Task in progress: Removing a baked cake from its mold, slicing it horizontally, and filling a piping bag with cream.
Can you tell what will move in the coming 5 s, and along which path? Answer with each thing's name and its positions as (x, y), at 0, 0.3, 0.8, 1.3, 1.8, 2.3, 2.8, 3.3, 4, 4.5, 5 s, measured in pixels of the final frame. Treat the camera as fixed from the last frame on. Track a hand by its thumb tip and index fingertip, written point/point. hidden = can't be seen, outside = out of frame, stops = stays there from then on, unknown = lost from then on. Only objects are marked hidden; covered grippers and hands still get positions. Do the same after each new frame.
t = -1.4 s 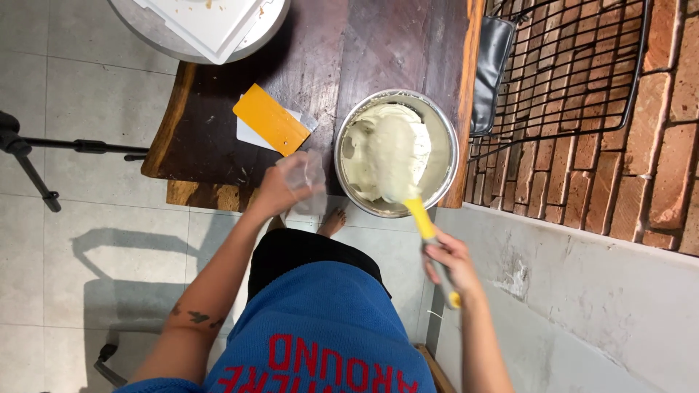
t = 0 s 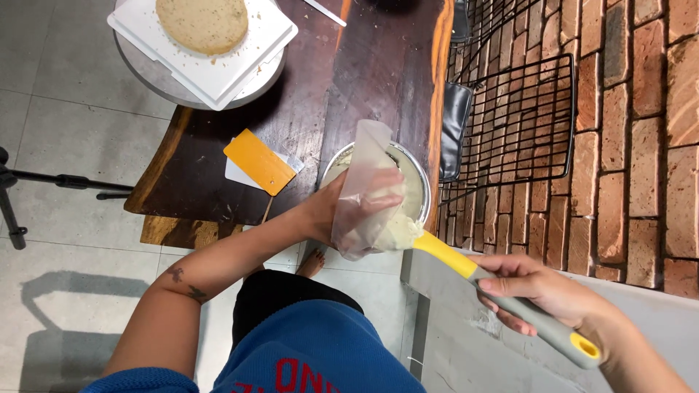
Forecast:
yellow spatula with grey handle: (475, 273) (471, 253) (434, 221) (406, 213) (434, 223) (482, 167) (446, 99) (471, 84) (411, 204) (399, 157) (405, 206)
clear plastic piping bag: (366, 196) (359, 186) (350, 181) (343, 166) (342, 163) (312, 147) (309, 157) (269, 150) (261, 171) (268, 174) (268, 174)
left hand: (378, 250)/(397, 200) (375, 239)/(385, 168) (386, 225)/(387, 162) (375, 189)/(389, 168) (357, 185)/(363, 173) (312, 142)/(313, 132) (293, 144)/(289, 142) (232, 138)/(243, 132) (266, 178)/(253, 173) (313, 215)/(310, 188) (305, 204)/(301, 183)
right hand: (485, 284)/(451, 258) (461, 264)/(442, 244) (426, 230)/(415, 228) (402, 220)/(405, 237) (431, 230)/(425, 239) (479, 250)/(481, 215) (399, 136)/(415, 128) (441, 112)/(449, 106) (413, 211)/(403, 202) (403, 162)/(405, 164) (417, 218)/(417, 213)

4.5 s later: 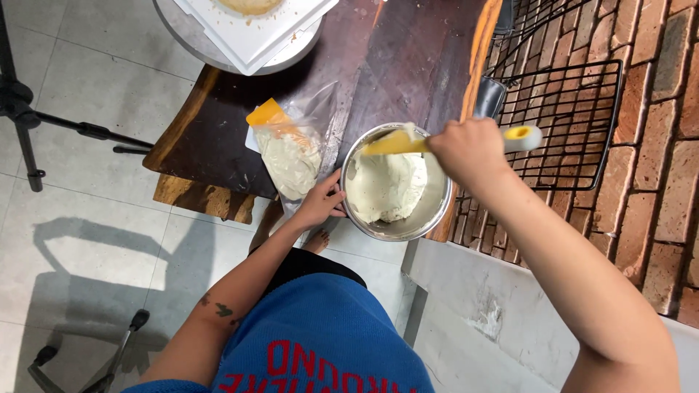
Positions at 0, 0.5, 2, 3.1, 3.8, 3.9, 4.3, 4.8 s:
yellow spatula with grey handle: (442, 143) (442, 196) (399, 239) (392, 241) (358, 308) (337, 328) outside outside
steel mixing bowl of cream: (395, 182) (395, 182) (395, 182) (395, 177) (424, 270) (419, 308) outside outside
left hand: (344, 195)/(344, 167) (337, 184)/(336, 161) (333, 184)/(332, 162) (324, 174)/(329, 162) (368, 185)/(387, 190) (406, 207)/(420, 218) outside outside
right hand: (447, 149)/(449, 152) (453, 210)/(454, 205) (419, 246)/(399, 254) (432, 225)/(429, 226) (370, 301)/(377, 288) (348, 320)/(357, 308) outside outside

